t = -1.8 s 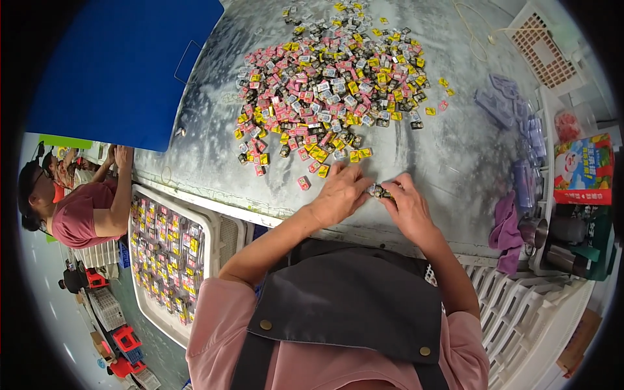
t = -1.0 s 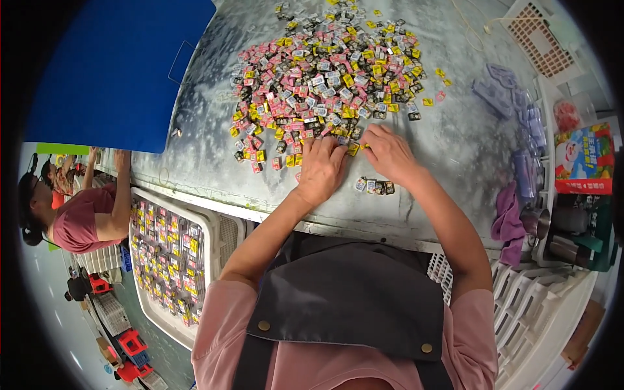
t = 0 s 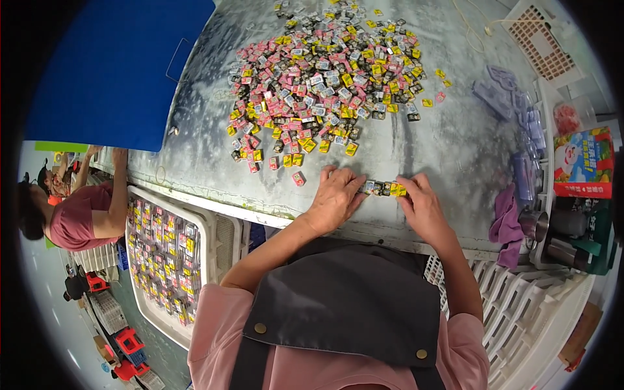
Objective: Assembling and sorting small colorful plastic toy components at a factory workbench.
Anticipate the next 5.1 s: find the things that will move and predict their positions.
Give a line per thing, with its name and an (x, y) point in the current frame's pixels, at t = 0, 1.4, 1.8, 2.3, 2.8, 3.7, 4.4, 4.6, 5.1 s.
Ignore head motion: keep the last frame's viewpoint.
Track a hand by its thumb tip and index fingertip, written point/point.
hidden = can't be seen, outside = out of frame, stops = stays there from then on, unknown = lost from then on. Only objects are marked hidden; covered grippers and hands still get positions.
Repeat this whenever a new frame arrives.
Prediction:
row of pink, white, black and yellow blocks: (381, 188) (375, 187) (377, 188) (375, 187) (374, 193) (396, 184) (410, 161) stops
left hand: (362, 197)/(365, 178) (352, 195)/(355, 169) (352, 195)/(357, 172) (356, 195)/(364, 176) (358, 197)/(368, 181) (381, 185)/(394, 172) (392, 159)/(403, 150) (391, 161)/(399, 152) (403, 175)/(414, 153)
right hand: (402, 197)/(401, 181) (394, 162)/(399, 152) (397, 200)/(401, 182) (391, 201)/(390, 184) (387, 203)/(385, 188) (415, 195)/(415, 180) (433, 174)/(434, 160) (434, 176)/(435, 166) (433, 175)/(433, 167)

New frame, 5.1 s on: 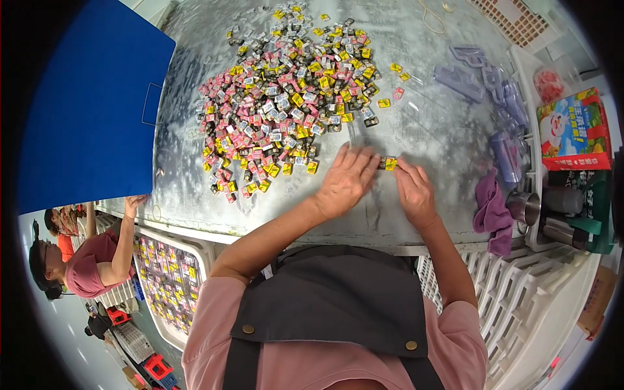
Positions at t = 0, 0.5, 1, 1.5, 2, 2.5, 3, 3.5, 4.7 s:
row of pink, white, black and yellow blocks: (376, 163) (364, 170) stops
left hand: (369, 181)/(375, 159) (382, 197)/(388, 164) (378, 202)/(384, 169) (378, 204)/(380, 170) (380, 203)/(378, 165) (305, 188)/(293, 162) (286, 195)/(281, 176) (289, 212)/(275, 190) (297, 216)/(294, 204)
right hand: (400, 176)/(398, 168) (403, 179)/(396, 165) (394, 190)/(391, 173) (389, 195)/(387, 175) (376, 202)/(385, 170) (322, 177)/(311, 163) (311, 204)/(303, 188) (317, 214)/(311, 194) (322, 211)/(317, 188)

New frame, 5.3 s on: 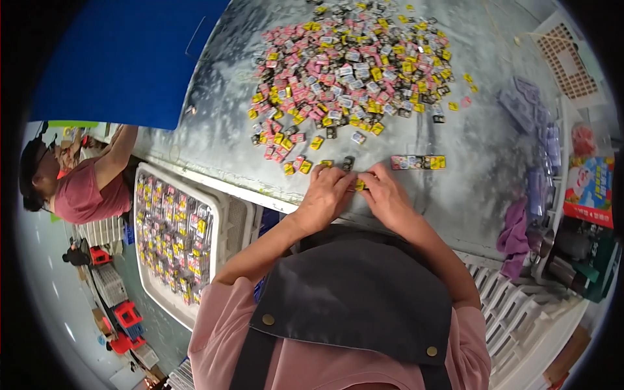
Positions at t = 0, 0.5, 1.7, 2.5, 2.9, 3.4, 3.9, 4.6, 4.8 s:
short row of pink, yellow and black blocks: (359, 184) (385, 182) (410, 148) (409, 146) (411, 145) hidden hidden (409, 144) (409, 144)
left hand: (349, 192)/(356, 176) (377, 189)/(379, 176) (404, 155)/(405, 147) (405, 153)/(406, 144) (404, 152)/(408, 143) (411, 152)/(416, 143) (414, 159)/(416, 151) (391, 159)/(397, 144) (388, 169)/(395, 158)
right hand: (364, 192)/(361, 177) (391, 189)/(390, 177) (419, 162)/(416, 152) (424, 156)/(422, 153) (427, 167)/(421, 147) (430, 178)/(425, 157) (427, 179)/(423, 161) (427, 168)/(422, 151) (426, 169)/(420, 152)

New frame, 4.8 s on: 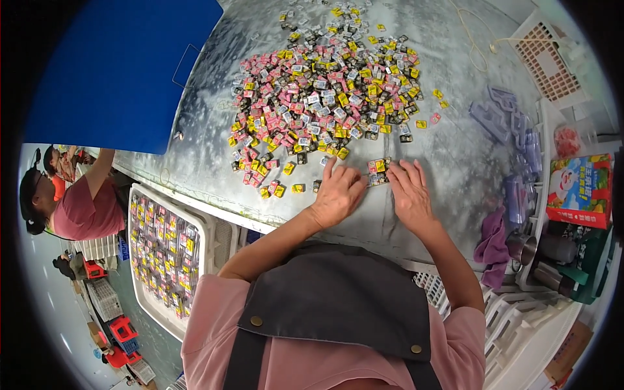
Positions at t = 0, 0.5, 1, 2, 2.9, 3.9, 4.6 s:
left hand: (359, 189)/(365, 179) (360, 190)/(364, 179) (360, 190)/(362, 179) (358, 196)/(361, 187) (359, 187)/(358, 168) (389, 203)/(397, 178) (360, 175)/(360, 181)
right hand: (397, 188)/(391, 171) (395, 192)/(387, 175) (382, 196)/(373, 179) (409, 188)/(404, 164) (405, 169)/(415, 166) (402, 171)/(411, 165) (414, 168)/(415, 169)

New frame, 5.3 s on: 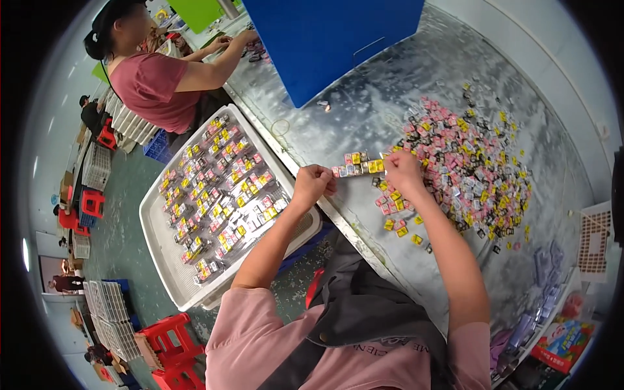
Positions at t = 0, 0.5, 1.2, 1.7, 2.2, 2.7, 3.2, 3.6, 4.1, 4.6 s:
clear plastic blister tray: hidden hidden (511, 306) (473, 290) (456, 276) stops
left hand: (330, 168)/(332, 176) (352, 184)/(341, 155) (345, 172)/(336, 151) (395, 219)/(403, 204) (444, 220)/(454, 201) (441, 215)/(454, 200) (434, 225)/(445, 211) (437, 224)/(448, 211) (442, 223)/(452, 211) (435, 226)/(443, 214)
right hand: (387, 162)/(386, 162) (408, 193)/(407, 187) (502, 303)/(513, 299) (467, 294)/(471, 292) (473, 243)/(479, 233) (465, 227)/(472, 219) (454, 235)/(458, 224) (453, 223)/(459, 212) (466, 235)/(469, 225) (468, 229)/(471, 226)

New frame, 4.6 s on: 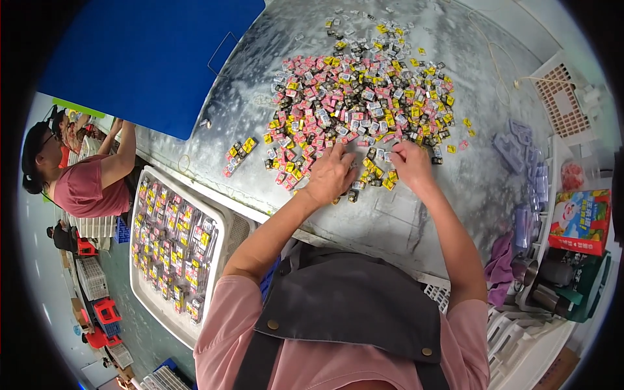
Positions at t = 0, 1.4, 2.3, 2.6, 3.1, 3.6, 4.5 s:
left hand: (353, 170)/(354, 154) (367, 159)/(363, 152) (357, 166)/(357, 157) (358, 167)/(358, 157) (377, 187)/(383, 173) (353, 187)/(360, 175) (359, 164)/(361, 151)
right hand: (393, 155)/(396, 150) (390, 171)/(388, 155) (388, 171)/(387, 156) (391, 172)/(390, 156) (389, 188)/(392, 177) (399, 186)/(403, 182) (401, 171)/(406, 154)

